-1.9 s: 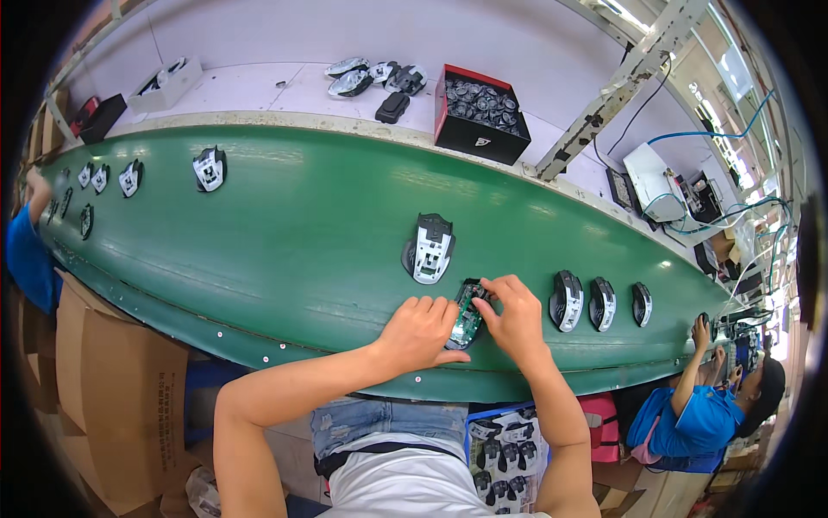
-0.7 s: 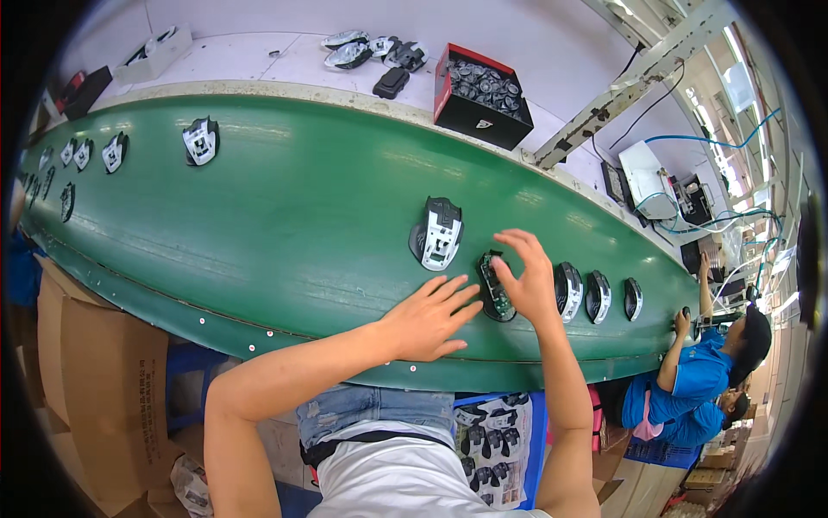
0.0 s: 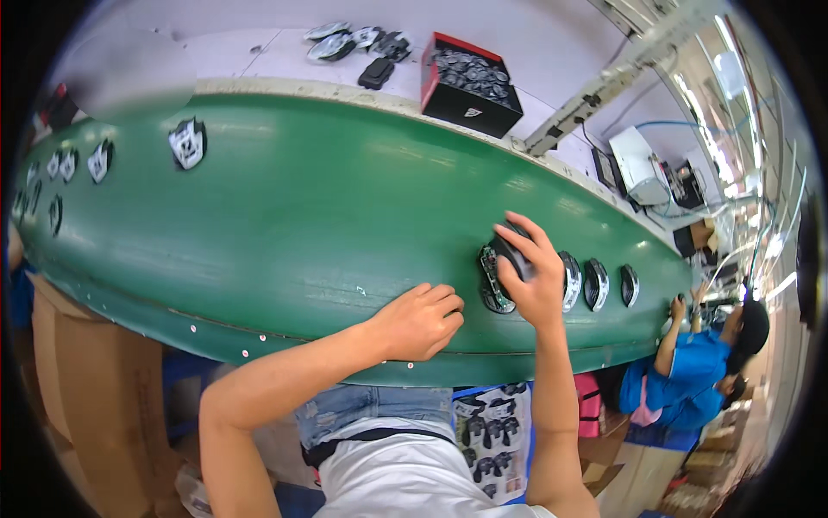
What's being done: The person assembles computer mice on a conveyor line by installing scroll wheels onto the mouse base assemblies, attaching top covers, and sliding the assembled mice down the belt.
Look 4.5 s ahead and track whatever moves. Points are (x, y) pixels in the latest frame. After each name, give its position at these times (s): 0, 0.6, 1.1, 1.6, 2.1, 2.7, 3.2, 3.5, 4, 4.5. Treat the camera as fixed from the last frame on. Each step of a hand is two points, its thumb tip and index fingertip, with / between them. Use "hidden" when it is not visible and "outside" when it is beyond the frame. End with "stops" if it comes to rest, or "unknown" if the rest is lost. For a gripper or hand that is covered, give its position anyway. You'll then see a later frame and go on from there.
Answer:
black and silver mouse top cover: (514, 253) (507, 267) (501, 274) (501, 268) (546, 263) (562, 282) stops
black and silver mouse top cover: (188, 142) (188, 142) (188, 142) (188, 142) (198, 136) (311, 179) (352, 183) stops
black mouse base with green circuit board: (56, 215) (56, 215) (56, 215) (56, 215) (56, 215) (56, 215) (56, 215) (56, 215) (73, 207) (147, 211)
small black scroll wheel: hidden hidden hidden hidden hidden hidden (504, 82) (455, 209) (469, 224) (466, 216)
left hand: (448, 332)/(449, 324) (449, 334)/(449, 327) (447, 339)/(446, 330) (448, 328)/(449, 320) (242, 159)/(229, 125) (308, 201)/(296, 158) (223, 143)/(206, 124) (116, 172)/(93, 161) (86, 214)/(75, 217) (169, 221)/(148, 222)
right hand: (503, 261)/(500, 229) (501, 273)/(504, 244) (515, 248)/(514, 227) (504, 264)/(502, 243) (529, 263)/(547, 242) (486, 98)/(485, 85) (496, 86)/(500, 76) (461, 190)/(457, 186) (465, 219)/(462, 211) (450, 214)/(450, 202)

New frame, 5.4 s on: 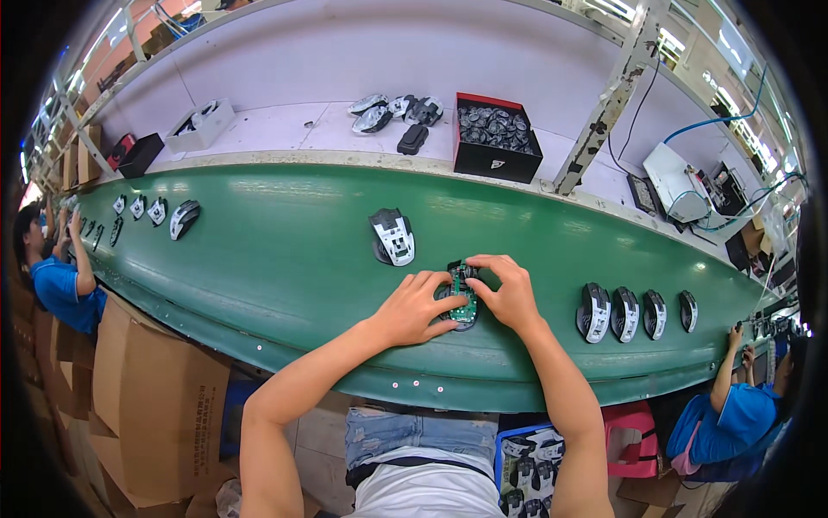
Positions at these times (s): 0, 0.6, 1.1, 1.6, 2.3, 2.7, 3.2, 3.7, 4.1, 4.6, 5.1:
black and silver mouse top cover: (392, 237) (392, 237) (392, 237) (423, 226) (493, 280) (490, 278) (496, 289) (501, 291) (502, 291) (525, 287) (586, 305)
left hand: (452, 325)/(464, 303) (459, 333)/(471, 306) (459, 333)/(477, 300) (455, 338)/(464, 313) (457, 343)/(468, 326) (464, 342)/(469, 329) (456, 325)/(456, 315) (452, 318)/(451, 311) (444, 320)/(445, 312) (441, 313)/(441, 305) (358, 250)/(354, 229)
right hand: (472, 282)/(474, 262) (477, 282)/(476, 265) (451, 242)/(456, 213) (412, 217)/(409, 194) (486, 285)/(497, 256) (495, 278)/(504, 251) (514, 242)/(515, 217) (507, 276)/(512, 249) (531, 244)/(544, 214) (524, 287)/(526, 261) (519, 301)/(513, 276)

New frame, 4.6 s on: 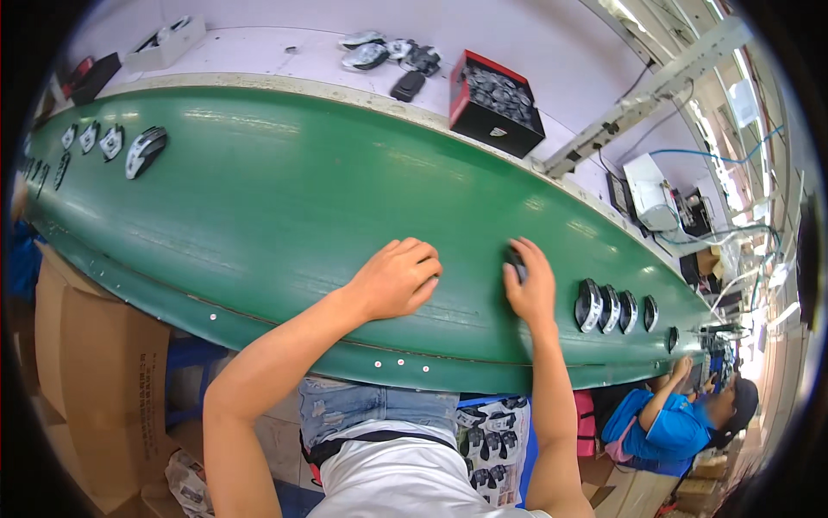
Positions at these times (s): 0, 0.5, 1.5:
black and silver mouse top cover: (516, 268) (564, 295) (564, 295)
black and silver mouse top cover: (145, 152) (145, 152) (189, 137)
left hand: (432, 285)/(434, 276) (342, 201)/(342, 176) (218, 146)/(195, 121)
right hand: (512, 267)/(519, 242) (504, 281)/(503, 254) (506, 281)/(507, 255)

